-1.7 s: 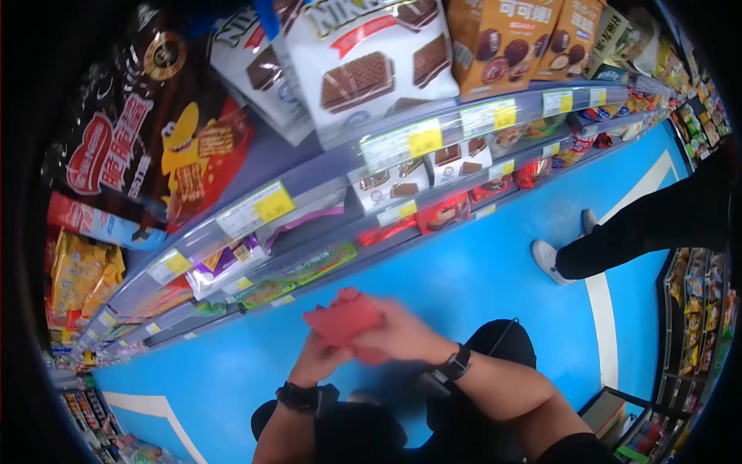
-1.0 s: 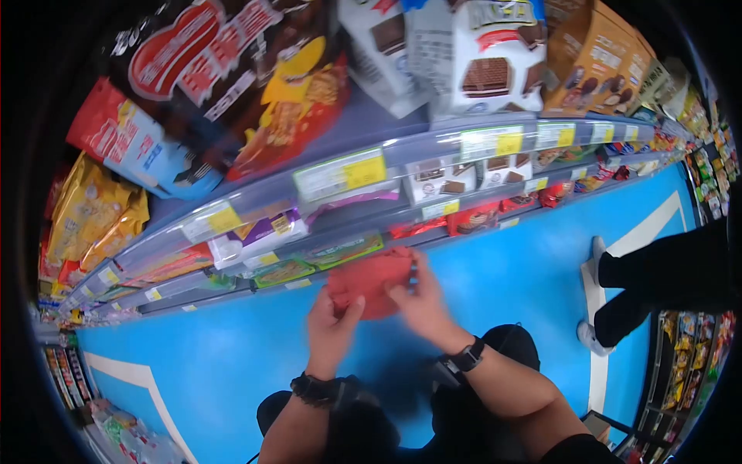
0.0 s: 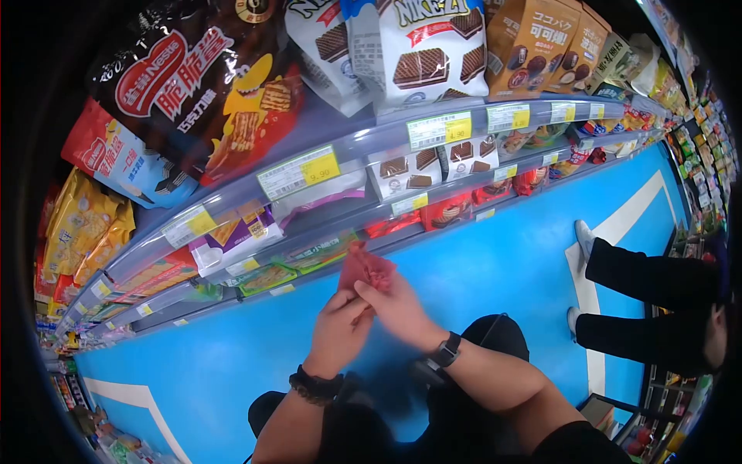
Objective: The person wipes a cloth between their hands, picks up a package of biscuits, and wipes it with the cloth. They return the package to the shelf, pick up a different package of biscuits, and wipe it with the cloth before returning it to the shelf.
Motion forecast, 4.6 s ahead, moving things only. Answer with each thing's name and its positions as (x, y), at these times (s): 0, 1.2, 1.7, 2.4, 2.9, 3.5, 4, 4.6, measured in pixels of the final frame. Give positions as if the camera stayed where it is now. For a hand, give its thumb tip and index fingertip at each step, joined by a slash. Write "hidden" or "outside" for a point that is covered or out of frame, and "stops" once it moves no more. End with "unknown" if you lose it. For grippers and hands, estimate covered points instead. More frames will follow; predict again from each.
red cloth: (366, 273) (363, 271) (361, 271) (359, 271) (356, 273) (358, 273) (361, 268) (468, 313)
left hand: (370, 314)/(373, 301) (379, 321)/(381, 304) (386, 319)/(382, 301) (375, 316)/(375, 306) (379, 321)/(374, 308) (378, 321)/(376, 306) (380, 319)/(376, 307) (397, 429)/(386, 426)
right hand: (362, 281)/(363, 258) (363, 282)/(363, 261) (360, 283)/(361, 263) (357, 284)/(358, 262) (358, 283)/(358, 260) (357, 280)/(360, 259) (363, 279)/(363, 254) (481, 317)/(466, 293)

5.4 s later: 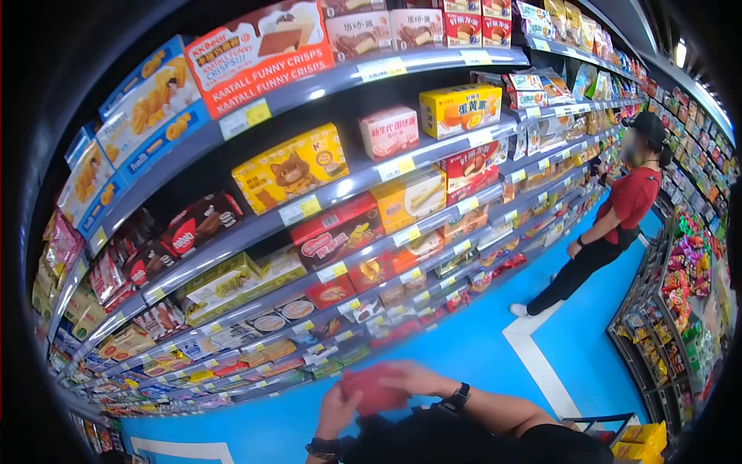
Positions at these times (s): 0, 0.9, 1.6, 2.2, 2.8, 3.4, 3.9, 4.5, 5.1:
red cloth: (374, 389) (385, 391) (396, 395) (402, 374) (404, 372) (367, 372) (360, 391) (321, 392) (236, 370)
left hand: (359, 393)/(357, 382) (388, 394)/(375, 379) (382, 387)/(371, 374) (376, 386)/(358, 373) (395, 393)/(388, 379) (347, 379)/(348, 368) (339, 384)/(340, 367) (301, 387)/(291, 367) (226, 382)/(217, 364)
right hand: (381, 381)/(373, 373) (405, 383)/(404, 379) (413, 386)/(406, 384) (405, 372)/(396, 364) (408, 367)/(396, 363) (405, 385)/(405, 347) (372, 410)/(362, 390) (330, 402)/(330, 398) (246, 370)/(251, 346)

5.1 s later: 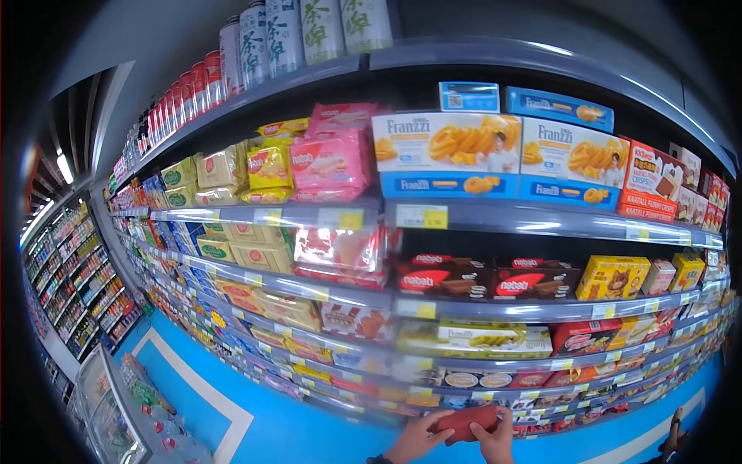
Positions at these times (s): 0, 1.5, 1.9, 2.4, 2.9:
red cloth: (467, 422) (424, 438) (431, 441) (429, 444) (442, 447)
left hand: (456, 432)/(451, 409) (422, 427)/(425, 413) (404, 421)/(402, 406) (405, 428)/(406, 420) (420, 424)/(422, 418)
right hand: (473, 425)/(491, 405) (434, 432)/(428, 421) (433, 435)/(433, 422) (435, 437)/(431, 429) (447, 441)/(443, 431)

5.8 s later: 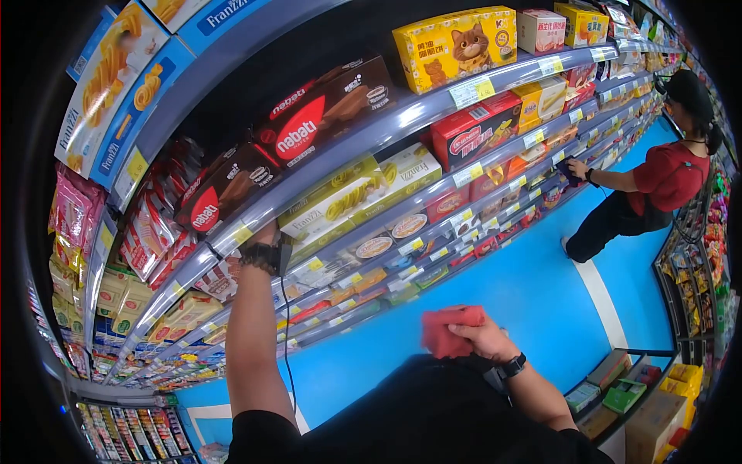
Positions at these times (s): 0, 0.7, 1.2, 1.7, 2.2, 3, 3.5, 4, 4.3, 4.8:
red cloth: (450, 331) (430, 341) (408, 344) (418, 349) (409, 350) (407, 348) (408, 348) (401, 347) (401, 347) (460, 338)
pale yellow biscuit package: hidden hidden hidden hidden hidden (264, 239) (264, 244) (259, 262) (261, 291) (423, 345)
left hand: (274, 198)/(264, 190) (258, 252)/(253, 245) (298, 255)/(275, 230) (296, 227)/(283, 208) (291, 234)/(276, 214) (284, 248)/(271, 224) (274, 256)/(271, 234) (267, 294)/(256, 273) (269, 346)/(254, 322) (413, 406)/(400, 403)
right hand: (450, 327)/(436, 314) (429, 335)/(418, 322) (407, 343)/(394, 330) (417, 348)/(406, 333) (407, 348)/(396, 333) (406, 346)/(395, 330) (406, 347)/(395, 331) (400, 347)/(383, 336) (403, 342)/(382, 333) (476, 297)/(431, 312)

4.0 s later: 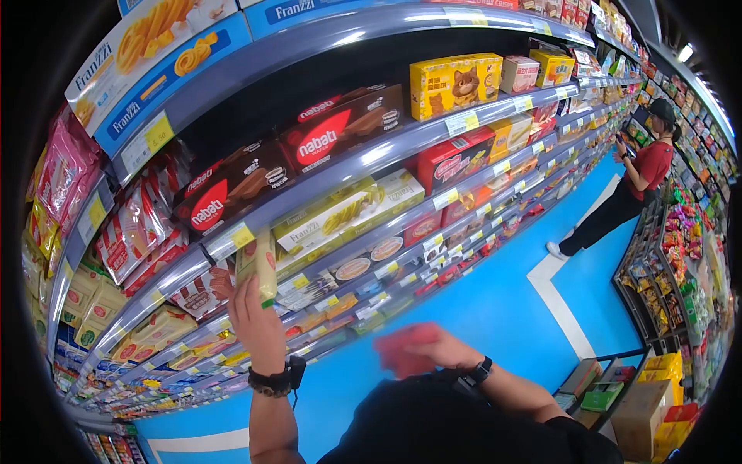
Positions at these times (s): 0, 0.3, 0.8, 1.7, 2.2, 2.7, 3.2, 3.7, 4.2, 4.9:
red cloth: (406, 349) (407, 349) (462, 333) (564, 258) (562, 281) (564, 316) (557, 321) (549, 276) (499, 270) (411, 287)
pale yellow biscuit package: (256, 269) (263, 296) (435, 337) (558, 284) (544, 297) (547, 295) (548, 305) (550, 337) (497, 341) (379, 327)
left hand: (262, 304)/(254, 279) (269, 358)/(257, 329) (432, 399)/(424, 393) (579, 318)/(548, 280) (572, 338)/(533, 294) (573, 335)/(536, 296) (571, 353)/(532, 312) (556, 377)/(532, 335) (489, 385)/(487, 340) (366, 379)/(379, 324)
right hand: (405, 348)/(385, 341) (410, 342)/(384, 338) (474, 293)/(431, 313) (589, 257)/(555, 249) (572, 302)/(564, 275) (568, 342)/(563, 306) (561, 352)/(556, 318) (562, 282)/(534, 274) (509, 278)/(488, 273) (410, 288)/(396, 273)

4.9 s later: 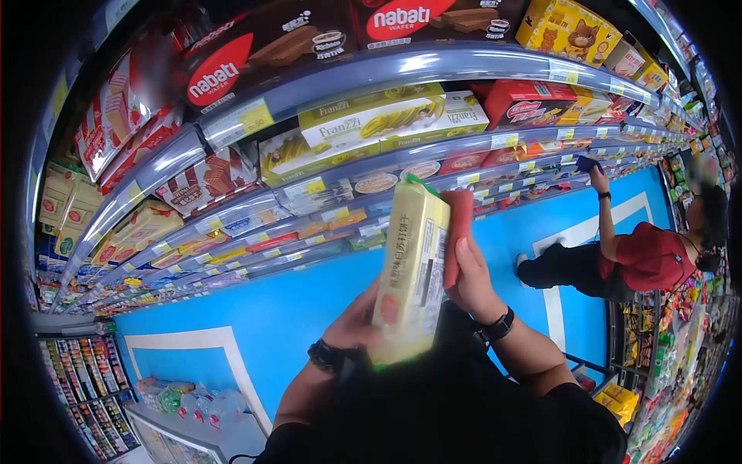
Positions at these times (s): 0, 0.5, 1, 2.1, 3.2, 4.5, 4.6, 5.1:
red cloth: (458, 232) (439, 241) (511, 240) (600, 232) (579, 220) (587, 187) (582, 190) (571, 232)
pale yellow biscuit package: (410, 273) (394, 237) (457, 192) (530, 212) (512, 244) (541, 267) (537, 263) (508, 225)
left hand: (384, 339)/(407, 266) (391, 302)/(384, 241) (491, 283)/(450, 212) (555, 238)/(534, 196) (535, 245)/(527, 219) (537, 281)/(533, 268) (534, 279)/(531, 263) (516, 243)/(507, 218)
right hand: (460, 235)/(442, 208) (433, 262)/(435, 210) (519, 249)/(488, 217) (577, 255)/(601, 199) (576, 240)/(579, 198) (607, 204)/(573, 170) (604, 210)/(565, 172) (594, 246)/(542, 215)

